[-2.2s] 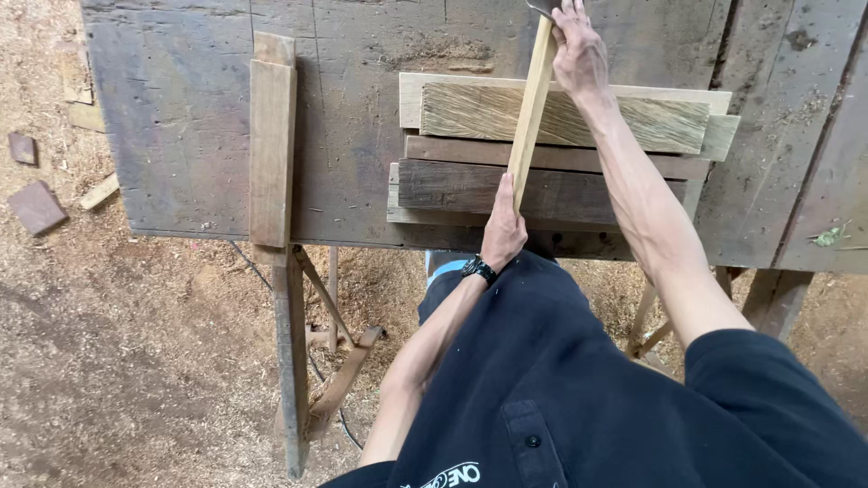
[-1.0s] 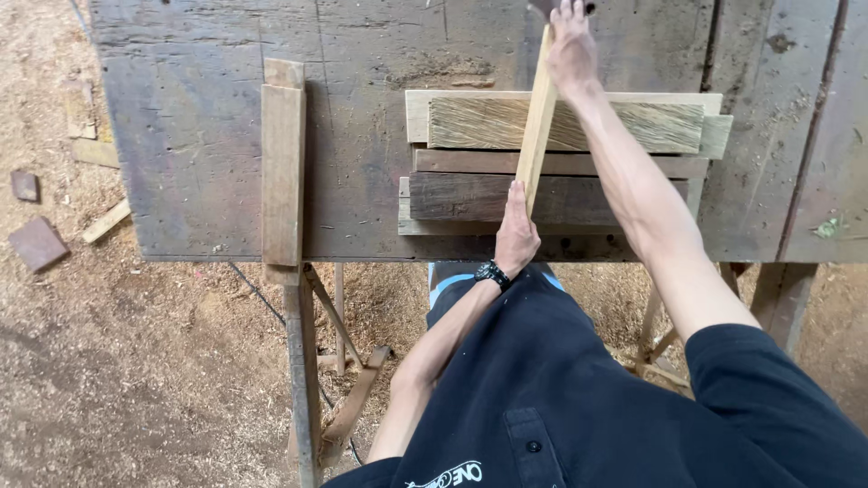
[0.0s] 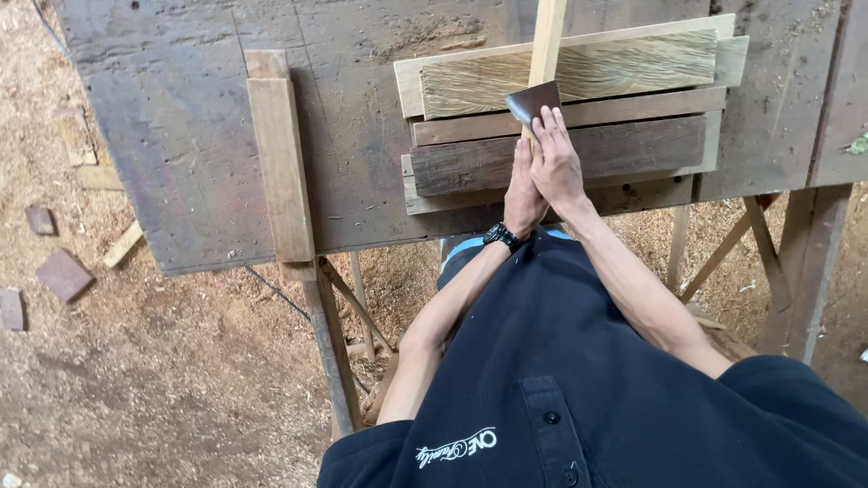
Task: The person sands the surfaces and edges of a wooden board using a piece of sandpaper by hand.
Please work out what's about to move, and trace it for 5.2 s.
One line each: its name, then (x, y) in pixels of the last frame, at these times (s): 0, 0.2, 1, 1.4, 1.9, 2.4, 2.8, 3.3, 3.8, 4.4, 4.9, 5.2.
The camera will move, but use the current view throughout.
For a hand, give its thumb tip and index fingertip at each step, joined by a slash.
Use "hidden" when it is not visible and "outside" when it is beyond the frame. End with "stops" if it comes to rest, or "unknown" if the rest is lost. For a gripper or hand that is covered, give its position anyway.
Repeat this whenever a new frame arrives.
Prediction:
pale yellow wooden board: (541, 79) (545, 80) (556, 74) (557, 75) (567, 64) (558, 73) (554, 94) (544, 97) (548, 100) (548, 93) (557, 76) (550, 96)
dark brown sandpaper sheet: (534, 104) (540, 107) (551, 102) (538, 108) (549, 103) (558, 112) (574, 46) (563, 19) (564, 50) (570, 45) (560, 111) (566, 24)
left hand: (550, 176)/(531, 141) (540, 180)/(525, 142) (535, 187)/(528, 145) (536, 177)/(526, 133) (543, 173)/(533, 129) (547, 171)/(535, 133) (550, 177)/(533, 138) (546, 180)/(528, 140) stops
right hand: (535, 139)/(537, 119) (526, 131)/(538, 122) (536, 123)/(536, 98) (547, 136)/(524, 127) (562, 127)/(535, 124) (561, 136)/(542, 125) (563, 80)/(552, 56) (550, 53)/(542, 24) (555, 77)/(560, 45) (554, 66)/(545, 46) (549, 140)/(541, 120) (551, 49)/(543, 29)

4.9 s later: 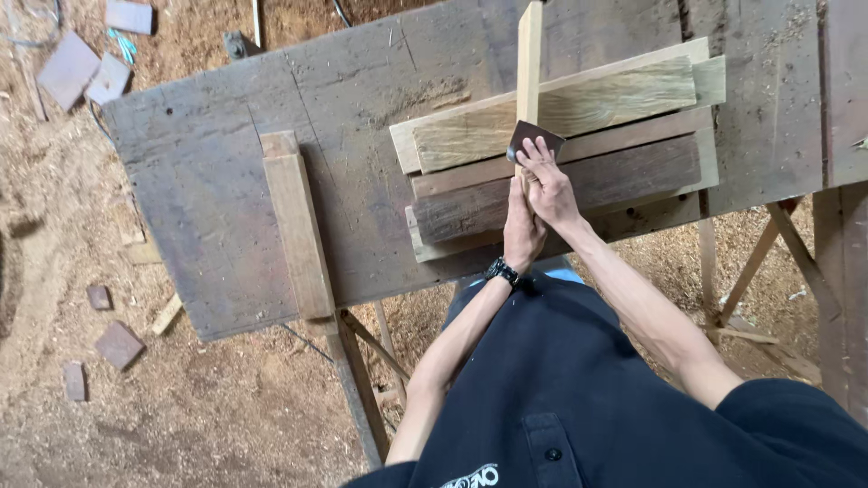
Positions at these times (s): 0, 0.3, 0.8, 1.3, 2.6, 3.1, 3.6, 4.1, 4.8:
pale yellow wooden board: (526, 114) (525, 132) (534, 107) (532, 114) (520, 127) (515, 136) (512, 115) (500, 116) (502, 109)
dark brown sandpaper sheet: (536, 144) (530, 66) (529, 136) (531, 148) (520, 84) (518, 110) (523, 147) (505, 146) (514, 142)
left hand: (534, 211)/(516, 178) (531, 213)/(514, 175) (538, 209)/(520, 172) (538, 200)/(519, 168) (532, 192)/(509, 159) (532, 195)/(503, 162) (526, 204)/(502, 171) (531, 201)/(504, 169) (527, 199)/(497, 170)
right hand: (530, 171)/(519, 154) (520, 90)/(510, 73) (536, 154)/(516, 146) (547, 172)/(524, 165) (539, 105)/(509, 103) (522, 132)/(501, 122) (526, 169)/(510, 157) (505, 174)/(493, 161) (518, 174)/(512, 155)

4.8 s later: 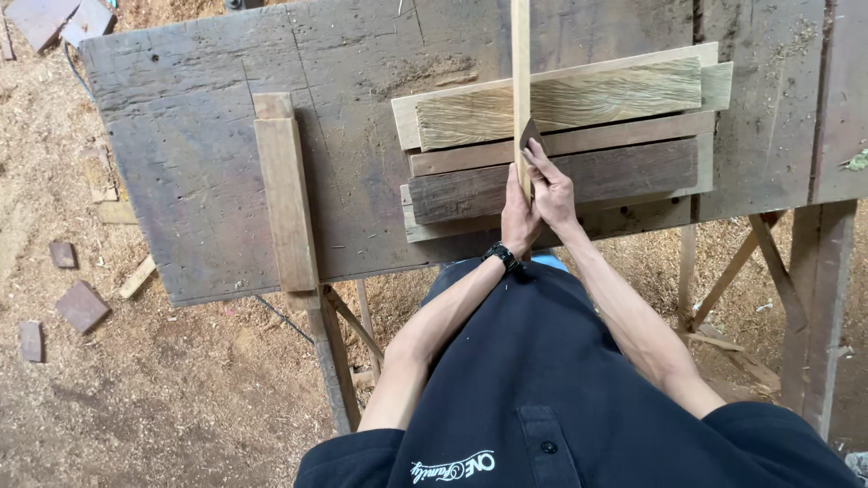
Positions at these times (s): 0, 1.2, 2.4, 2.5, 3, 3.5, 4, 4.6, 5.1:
pale yellow wooden board: (521, 103) (539, 134) (534, 97) (537, 128) (528, 136) (522, 149) (515, 100) stops
dark brown sandpaper sheet: (530, 138) (545, 66) (534, 123) (546, 88) (541, 97) (523, 111) (526, 124) (517, 122) (512, 131)
left hand: (537, 196)/(510, 165) (543, 215)/(512, 189) (540, 218)/(523, 204) (540, 217)/(525, 204) (532, 215)/(517, 200) (535, 209)/(517, 197) (539, 205)/(523, 205) (548, 205)/(532, 194) (544, 210)/(532, 198)
right hand: (531, 171)/(527, 151) (535, 91)/(524, 84) (552, 142)/(531, 149) (552, 116)/(531, 114) (561, 118)/(535, 121) (554, 125)/(520, 132) (552, 140)/(522, 143) (536, 146)/(508, 146) (534, 151)/(508, 158)

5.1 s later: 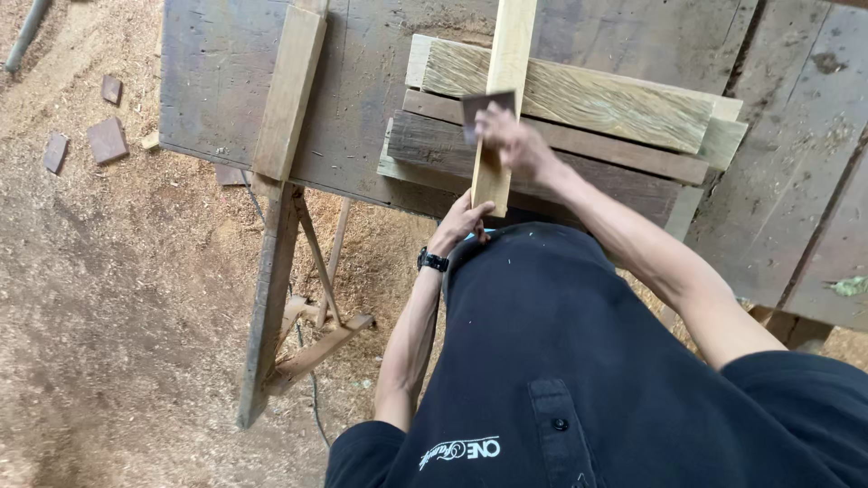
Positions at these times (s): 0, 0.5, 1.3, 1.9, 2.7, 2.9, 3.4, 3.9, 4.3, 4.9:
pale yellow wooden board: (505, 84) (503, 94) (500, 118) (489, 110) (485, 109) (488, 112) (485, 115) (474, 108) (445, 143) (421, 139)
dark brown sandpaper sheet: (488, 114) (495, 151) (512, 92) (530, 64) (456, 131) (456, 128) (440, 163) (448, 107) (530, 55) (473, 55)
left hand: (491, 204)/(489, 193) (495, 199)/(501, 192) (467, 204)/(474, 198) (438, 185)/(447, 189) (415, 197)/(423, 198) (415, 199)/(422, 200) (406, 197)/(414, 200) (393, 185)/(402, 190) (376, 214)/(379, 205) (343, 217)/(343, 201)
right hand: (502, 144)/(475, 137) (524, 181)/(495, 167) (524, 117)/(500, 99) (521, 86)/(509, 84) (471, 158)/(449, 146) (465, 150)/(446, 150) (460, 187)/(432, 173) (445, 144)/(441, 135) (532, 91)/(507, 68) (483, 84)/(465, 75)

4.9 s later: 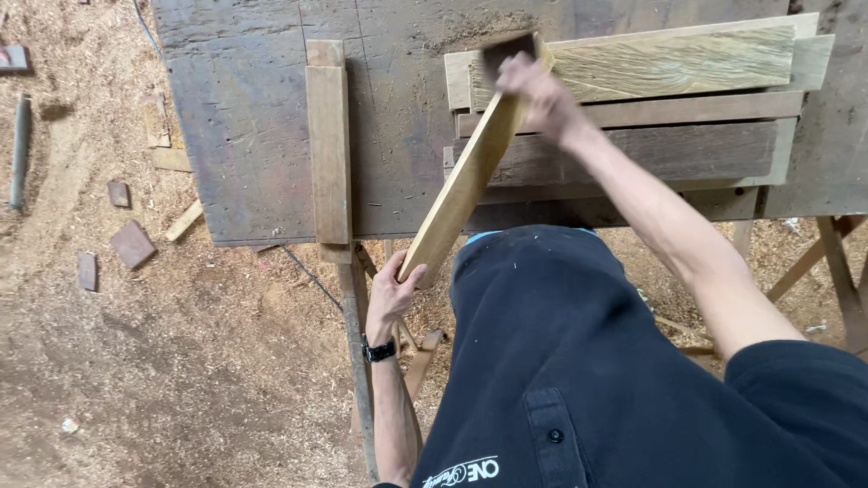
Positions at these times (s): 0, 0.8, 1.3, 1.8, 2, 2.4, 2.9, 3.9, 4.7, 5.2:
pale yellow wooden board: (475, 163) (501, 147) (521, 149) (555, 109) (550, 130) (547, 106) (541, 94) (531, 91) (551, 71) (554, 100)
dark brown sandpaper sheet: (507, 58) (543, 23) (526, 109) (535, 148) (560, 92) (559, 148) (568, 133) (538, 153) (545, 99) (560, 67)
left hand: (424, 268)/(413, 249) (447, 249)/(438, 235) (483, 216)/(480, 208) (533, 190)/(535, 193) (534, 171)/(542, 185) (534, 168)/(549, 179) (530, 162)/(548, 178) (515, 166)/(538, 175) (529, 157)/(551, 174) (530, 158)/(550, 177)
right hand: (529, 87)/(500, 81) (548, 47)/(523, 40) (544, 127)/(523, 126) (568, 174)/(537, 167) (566, 124)/(547, 115) (588, 173)/(561, 169) (578, 171)/(568, 159) (550, 176)/(539, 174) (567, 123)/(543, 130) (566, 91)/(555, 100)

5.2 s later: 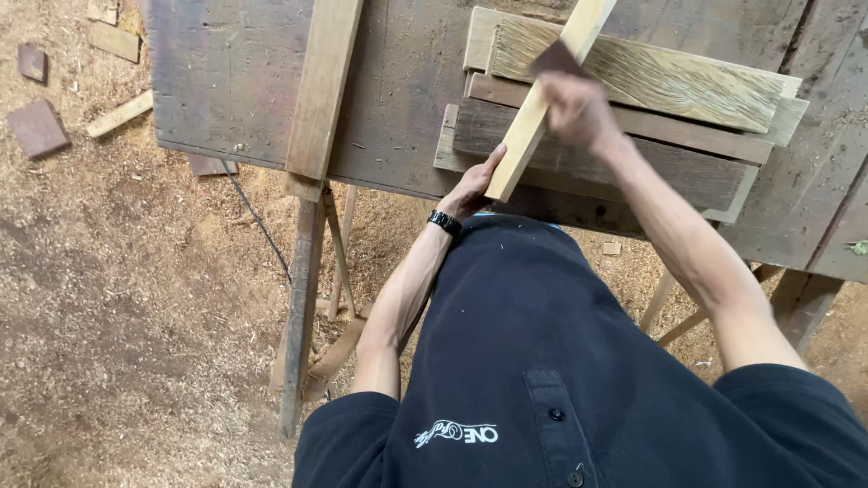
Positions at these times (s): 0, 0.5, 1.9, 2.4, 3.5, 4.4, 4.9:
dark brown sandpaper sheet: (557, 64) (544, 92) (572, 77) (609, 116) (587, 91) (555, 74) (561, 133)
left hand: (502, 148)/(513, 174) (499, 151)/(510, 176) (497, 155)/(502, 180) (510, 172)/(514, 183) (511, 178)/(509, 180) (496, 149)/(499, 140) (537, 123)/(554, 114)
right hand: (556, 90)/(543, 97) (546, 122)/(533, 119) (591, 75)/(582, 78) (645, 123)/(618, 113) (580, 103)/(584, 98) (557, 94)/(549, 87) (535, 147)/(535, 140)

